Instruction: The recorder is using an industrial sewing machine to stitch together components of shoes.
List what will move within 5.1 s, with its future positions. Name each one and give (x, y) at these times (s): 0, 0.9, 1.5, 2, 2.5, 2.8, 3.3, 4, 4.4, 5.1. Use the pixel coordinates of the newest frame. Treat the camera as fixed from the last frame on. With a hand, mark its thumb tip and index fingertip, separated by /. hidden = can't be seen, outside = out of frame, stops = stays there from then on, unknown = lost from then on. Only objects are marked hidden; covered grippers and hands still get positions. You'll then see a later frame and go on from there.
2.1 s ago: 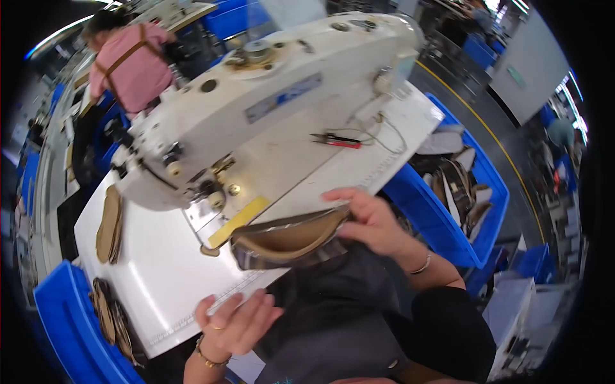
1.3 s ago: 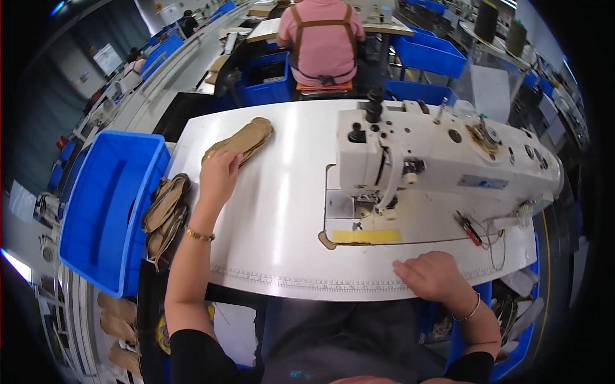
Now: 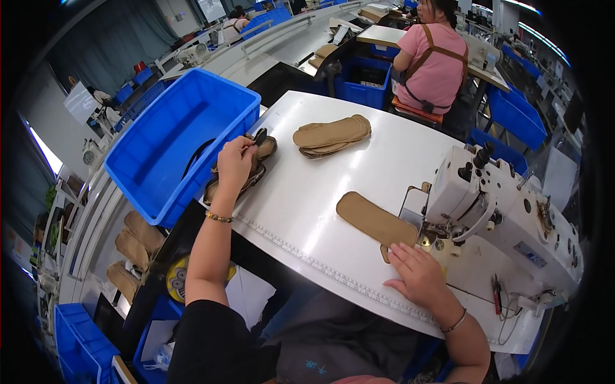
dark plaid zippered fabric panel: (248, 161) (380, 273) (379, 313) (383, 304) (384, 296) (383, 299) (374, 312) (376, 309) (376, 313) (353, 251)
left hand: (255, 147)/(251, 143) (344, 208)/(370, 258) (413, 269)/(402, 290) (409, 262)/(402, 282) (399, 285)/(396, 280) (398, 292)/(396, 285) (397, 307)/(397, 308) (401, 301)/(408, 304) (393, 283)/(392, 293) (393, 237)/(393, 232)
right hand: (386, 285)/(393, 256) (420, 283)/(420, 272) (405, 311)/(401, 291) (396, 309)/(395, 292) (394, 303)/(399, 283) (411, 281)/(411, 284) (414, 280)/(417, 294) (417, 301)/(419, 300) (405, 307)/(408, 306) (399, 275)/(406, 257)

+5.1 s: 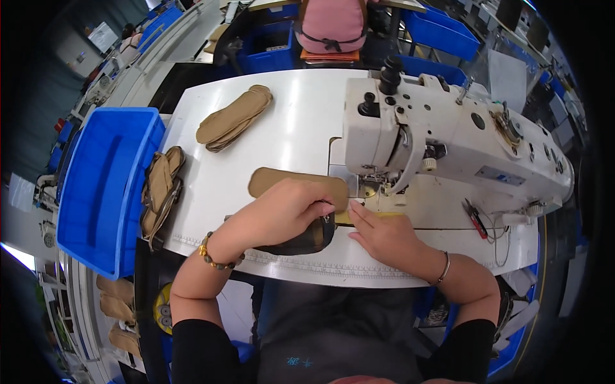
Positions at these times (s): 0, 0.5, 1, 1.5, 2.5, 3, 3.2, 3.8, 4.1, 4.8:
tan oval lining piece: (298, 185) (283, 181) (321, 214) (338, 197) hidden hidden hidden hidden hidden hidden
dark plaid zippered fabric panel: (288, 236) (294, 213) (284, 211) (300, 229) (302, 222) (302, 221) (303, 221) (304, 220) (305, 213) (311, 199)
left hand: (326, 205)/(325, 199) (342, 198)/(339, 205) (329, 202)/(328, 201) (343, 209)/(343, 209) (345, 198)/(346, 195) (347, 199)/(347, 196) (347, 199)/(346, 196) (349, 199)/(343, 192) (343, 188)/(346, 180) (351, 172)/(360, 163)
right hand: (357, 236)/(356, 215) (357, 228)/(344, 214) (342, 263)/(337, 242) (347, 242)/(349, 224) (358, 231)/(354, 221) (363, 237)/(360, 225) (364, 238)/(360, 225) (362, 241)/(358, 224) (364, 233)/(360, 214) (364, 217)/(362, 202)

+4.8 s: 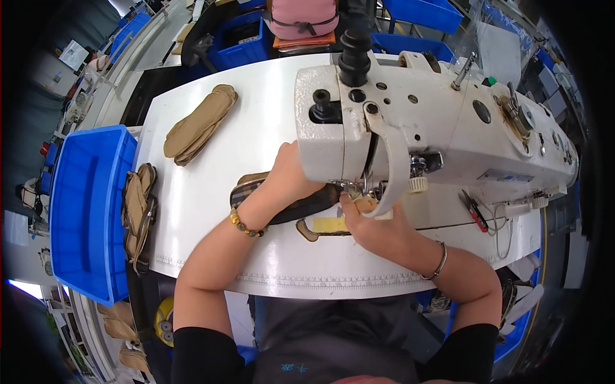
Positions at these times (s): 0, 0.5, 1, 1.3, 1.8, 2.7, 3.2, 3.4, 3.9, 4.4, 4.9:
dark plaid zippered fabric panel: (288, 202) (289, 197) (279, 189) (279, 190) (279, 190) (281, 194) (280, 197) (280, 197) (283, 196) (291, 206) (302, 238)
left hand: (329, 168)/(338, 157) (314, 166)/(317, 155) (330, 201)/(334, 187) (328, 197)/(333, 185) (330, 187)/(329, 179) (325, 195)/(331, 182) (326, 193)/(327, 182) (325, 193)/(328, 180) (330, 188)/(335, 176) (332, 186)/(329, 177) (327, 187)/(320, 181)
right hand: (349, 214)/(345, 199) (355, 205)/(347, 195) (356, 202)/(345, 191) (357, 201)/(346, 192) (354, 201)/(342, 191) (353, 217)/(341, 200) (351, 215)/(340, 198) (349, 212)/(340, 197) (350, 205)/(344, 196) (356, 199)/(349, 188) (354, 224)/(342, 208)

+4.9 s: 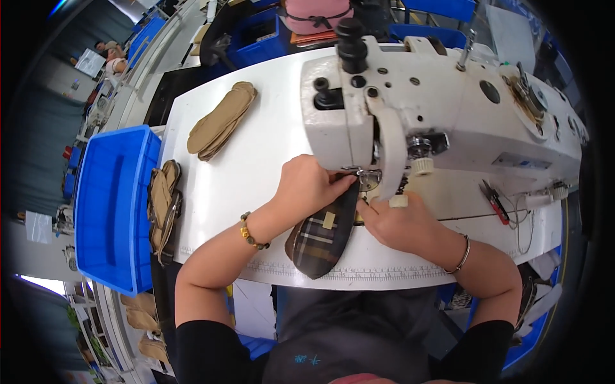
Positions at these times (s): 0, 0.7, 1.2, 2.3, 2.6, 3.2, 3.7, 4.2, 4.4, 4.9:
dark plaid zippered fabric panel: (325, 230) (323, 238) (326, 235) (339, 217) (340, 207) (342, 206) (338, 190) stops
left hand: (349, 179)/(343, 174) (345, 187)/(328, 179) (342, 183)/(339, 165) (334, 248)/(350, 217) (332, 243)/(352, 215) (344, 239)/(359, 218) (342, 212)/(356, 194) (345, 209)/(356, 202) (341, 205)/(350, 195) (332, 204)/(344, 198)
right hand: (377, 217)/(365, 201) (361, 229)/(365, 227) (357, 264)/(362, 240) (361, 239)/(365, 224) (361, 252)/(366, 240) (359, 260)/(363, 252) (360, 232)/(367, 228) (364, 199)/(368, 197) (366, 200)/(367, 199) (369, 206)/(368, 199)

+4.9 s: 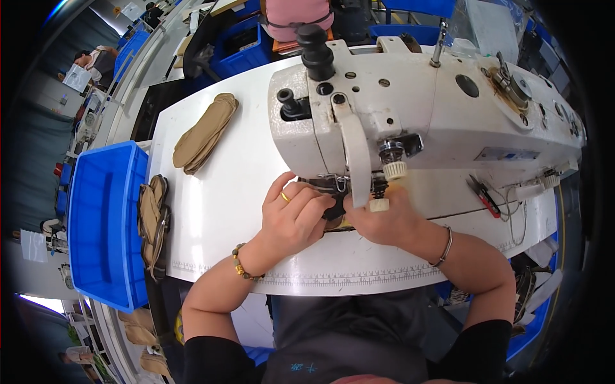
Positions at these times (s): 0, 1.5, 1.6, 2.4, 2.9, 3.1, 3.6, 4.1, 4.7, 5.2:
left hand: (316, 209)/(326, 202) (330, 224)/(335, 209) (329, 221)/(334, 206) (336, 231)/(340, 214) (330, 202)/(336, 188) (335, 197)/(338, 184) (331, 195)/(313, 177) (332, 206)/(320, 192) (318, 198)/(326, 186) (329, 204)/(337, 190)
right hand: (353, 208)/(351, 202) (354, 230)/(358, 227) (352, 232)/(357, 229) (357, 244)/(351, 230) (359, 220)/(351, 201) (359, 217)/(351, 201) (347, 199)/(348, 197) (355, 202)/(361, 205) (354, 205)/(354, 205) (360, 216)/(351, 202)

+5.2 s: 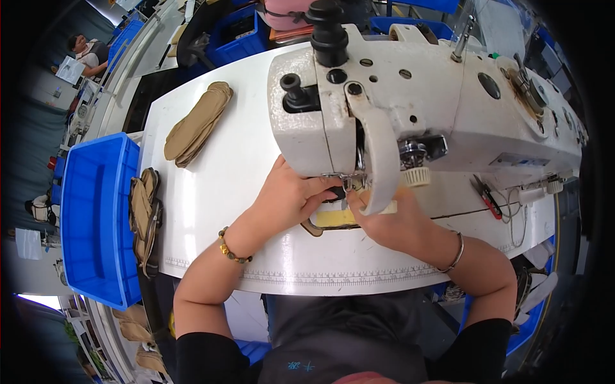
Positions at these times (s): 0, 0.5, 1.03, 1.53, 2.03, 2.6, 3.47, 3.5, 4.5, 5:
dark plaid zippered fabric panel: (332, 189) (327, 188) (328, 188) (323, 184) (324, 182) (303, 158) (279, 177) (279, 177) (285, 200) (286, 199)
left hand: (327, 200)/(335, 186) (325, 198)/(331, 181) (333, 198)/(332, 180) (330, 183)/(330, 162) (330, 184)/(331, 165) (333, 182)/(332, 167) (327, 177)/(327, 160) (327, 176)/(328, 159) (334, 177)/(326, 152) (313, 190)/(322, 185)
right hand: (359, 212)/(350, 198) (370, 214)/(377, 212) (358, 213)/(348, 196) (359, 214)/(364, 213) (349, 191)/(357, 193) (352, 195)/(354, 195) (356, 207)/(345, 194) (356, 208)/(344, 194) (355, 216)/(356, 209) (356, 211)/(357, 209)

